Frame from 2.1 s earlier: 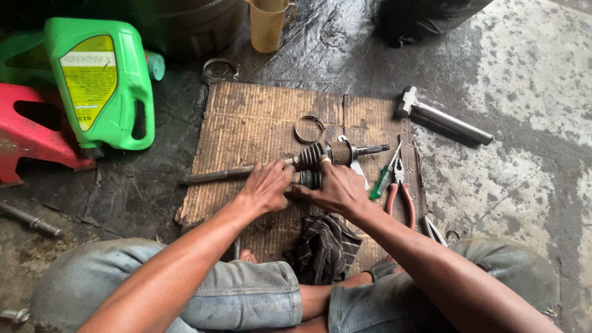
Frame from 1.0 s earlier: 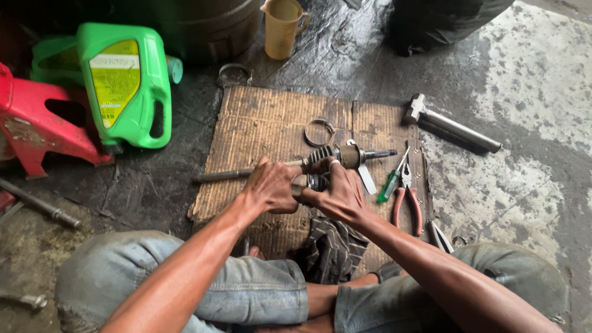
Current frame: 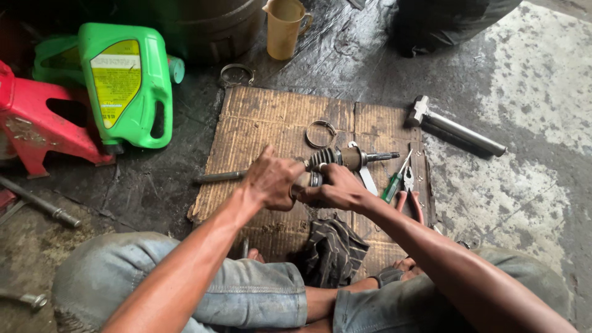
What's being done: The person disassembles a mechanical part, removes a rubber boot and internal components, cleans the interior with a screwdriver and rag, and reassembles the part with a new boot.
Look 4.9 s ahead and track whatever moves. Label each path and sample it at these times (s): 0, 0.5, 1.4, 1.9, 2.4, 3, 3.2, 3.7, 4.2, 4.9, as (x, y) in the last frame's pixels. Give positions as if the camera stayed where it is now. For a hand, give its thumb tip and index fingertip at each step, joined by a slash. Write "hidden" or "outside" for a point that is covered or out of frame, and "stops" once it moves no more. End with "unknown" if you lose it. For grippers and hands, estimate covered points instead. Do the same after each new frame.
metal CV joint housing cup: (299, 182) (279, 166) (278, 170) (296, 183) (280, 163) (291, 178) (294, 182) (267, 180) (276, 185) (283, 173)
loose black ribbed rubber boot: (314, 182) (326, 198) (351, 185) (345, 186) (354, 193) (356, 194) (350, 200) (353, 201) (363, 208) (383, 233)
left hand: (293, 180)/(289, 178) (284, 170)/(281, 160) (275, 181)/(279, 170) (280, 173)/(294, 166) (294, 182)/(292, 155) (276, 177)/(279, 168) (288, 176)/(293, 167) (277, 185)/(285, 174) (268, 190)/(280, 175) (296, 200)/(294, 164)
right hand: (307, 195)/(306, 181) (321, 207)/(316, 189) (334, 207)/(344, 174) (333, 211)/(350, 181) (356, 217)/(342, 178) (349, 215)/(347, 181) (341, 214)/(353, 190) (341, 218)/(357, 202) (352, 213)/(347, 190) (384, 177)/(386, 167)

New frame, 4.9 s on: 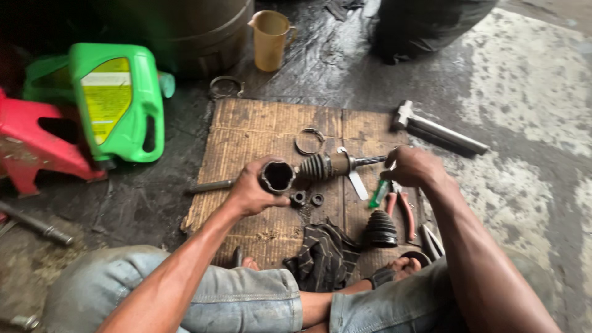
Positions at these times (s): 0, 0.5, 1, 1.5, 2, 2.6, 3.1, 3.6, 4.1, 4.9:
metal CV joint housing cup: (277, 178) (281, 179) (291, 194) (294, 195) (298, 197) (297, 198) (292, 200) (299, 198) (293, 191) (295, 192)
green-handled screwdriver: (381, 188) (392, 184) (377, 142) (310, 175) (308, 172) (309, 177) (310, 174) (323, 172) (319, 182) (317, 193)
left hand: (290, 205)/(287, 169) (297, 205)/(294, 168) (284, 220)/(299, 193) (293, 219)/(299, 183) (296, 218)/(300, 177) (299, 219)/(304, 196) (286, 226)/(300, 189) (301, 221)/(301, 191) (295, 207)/(295, 186) (286, 198)/(279, 190)
right hand: (378, 178)/(380, 168) (385, 175)/(395, 184) (394, 129)/(387, 127) (316, 175)/(319, 159) (310, 157)/(317, 152) (311, 174)/(309, 174) (322, 160)/(319, 153) (316, 169)/(318, 160) (327, 166)/(324, 164) (317, 195)/(334, 200)

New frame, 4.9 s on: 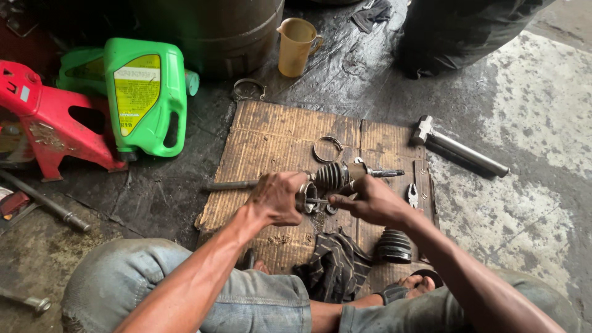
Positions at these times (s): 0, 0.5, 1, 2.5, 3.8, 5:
metal CV joint housing cup: (306, 197) (308, 196) (297, 184) (297, 195) (301, 192) (290, 211)
green-handled screwdriver: (333, 201) (343, 204) (346, 186) (402, 220) stops
left hand: (297, 202)/(291, 194) (301, 204)/(300, 194) (307, 196)/(303, 184) (299, 202)/(304, 181) (287, 207)/(305, 159) (273, 217)/(303, 182)
right hand: (330, 202)/(346, 209) (336, 206)/(337, 200) (346, 193)/(347, 191) (372, 208)/(363, 190) (313, 226)/(296, 200) (327, 221)/(307, 197)

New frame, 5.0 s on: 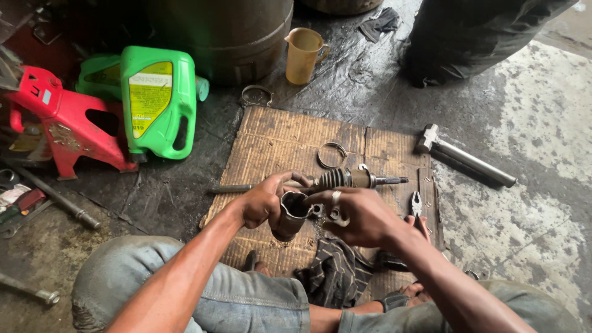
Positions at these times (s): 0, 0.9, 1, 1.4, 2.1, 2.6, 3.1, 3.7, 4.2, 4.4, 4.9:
metal CV joint housing cup: (290, 215) (278, 239) (278, 234) (282, 138) (272, 143) (266, 140) stops
dark striped rag: (334, 275) (334, 275) (334, 275) (334, 275) (335, 268) (327, 193) (346, 191) (327, 277) (352, 258) (346, 252) (351, 240)
three-pronged metal tripod spider: (316, 210) (316, 210) (316, 210) (316, 210) (316, 210) (316, 210) (316, 210) (313, 208) (302, 161) (300, 161) (285, 156)
left hand: (275, 221)/(305, 187) (274, 229)/(316, 210) (272, 225)/(315, 205) (280, 144)/(291, 116) (259, 167)/(270, 141) (324, 185)/(330, 200) (300, 203)/(300, 196) (315, 218)/(306, 209) (286, 160)/(311, 160) (284, 161)/(308, 160) (294, 165)/(289, 161)
right hand: (327, 225)/(308, 201) (332, 223)/(290, 225) (335, 216)/(304, 215) (356, 191)/(352, 175) (345, 240)/(329, 225) (344, 186)/(338, 183) (350, 182)/(362, 177) (332, 266)/(325, 259) (339, 231)/(326, 231) (345, 221)/(329, 216) (354, 211)/(348, 211)

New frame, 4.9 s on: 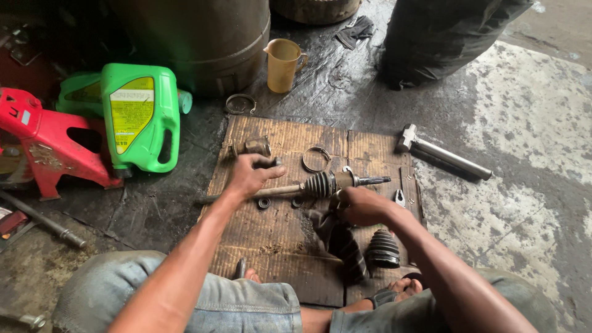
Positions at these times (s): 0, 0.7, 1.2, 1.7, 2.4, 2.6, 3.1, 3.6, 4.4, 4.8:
dark striped rag: (339, 242) (277, 234) (231, 218) (233, 206) (236, 193) (235, 206) (235, 200) (233, 212) (233, 198) (234, 189)
three-pronged metal tripod spider: (271, 163) (256, 165) stops
small steel roller ring: (321, 217) (321, 217) (314, 199) (292, 170) (297, 183) stops
small steel roller ring: (297, 203) (297, 203) (297, 203) (297, 203) (297, 203) (301, 204) hidden hidden (284, 157) (277, 167)
left hand: (281, 171)/(276, 168) (287, 217)/(277, 222) (258, 195)/(246, 188) (260, 185)/(250, 179) (248, 164)/(243, 175) (251, 170)/(243, 173) (245, 169)/(236, 171) (249, 176)/(233, 179) (245, 172)/(236, 176) (238, 163)/(232, 162)
right hand: (342, 214)/(337, 214) (329, 216)/(331, 205) (314, 200)/(308, 197) (301, 178)/(295, 178) (306, 208)/(315, 211) (308, 206)/(313, 211) (290, 212)/(306, 211) (288, 217)/(301, 215) (292, 164)/(289, 159) (278, 163)/(280, 165)

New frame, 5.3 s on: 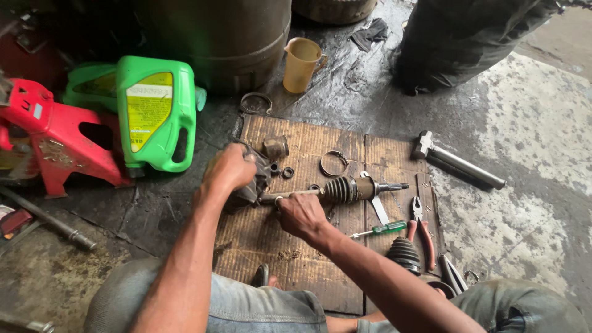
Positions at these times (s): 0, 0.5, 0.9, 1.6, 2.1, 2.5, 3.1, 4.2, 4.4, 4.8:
dark striped rag: (250, 182) (248, 193) (247, 189) (319, 214) (331, 220) (351, 206) (343, 217) (357, 276) stops
axle shaft with attached joint and boot: (308, 193) (308, 193) (308, 193) (308, 193) (308, 193) (308, 193) (308, 193) (304, 220) (300, 226) (294, 219)
small steel roller ring: (279, 203) (306, 181) (297, 171) (284, 182) stops
left hand: (252, 162)/(245, 153) (256, 162)/(247, 154) (254, 157)/(243, 155) (302, 181)/(312, 194) (322, 197)/(333, 202) (295, 174)/(342, 191) (281, 173)/(331, 173) (346, 224)/(321, 203) (338, 231)/(311, 202) (337, 216)/(309, 194)
right hand: (284, 208)/(290, 210) (313, 175)/(308, 180) (309, 169)/(301, 171) (314, 189)/(316, 190) (338, 227)/(326, 223) (336, 202)/(337, 201) (330, 202)/(335, 206) (359, 215)/(353, 184) (354, 227)/(349, 196) (351, 206)/(348, 190)

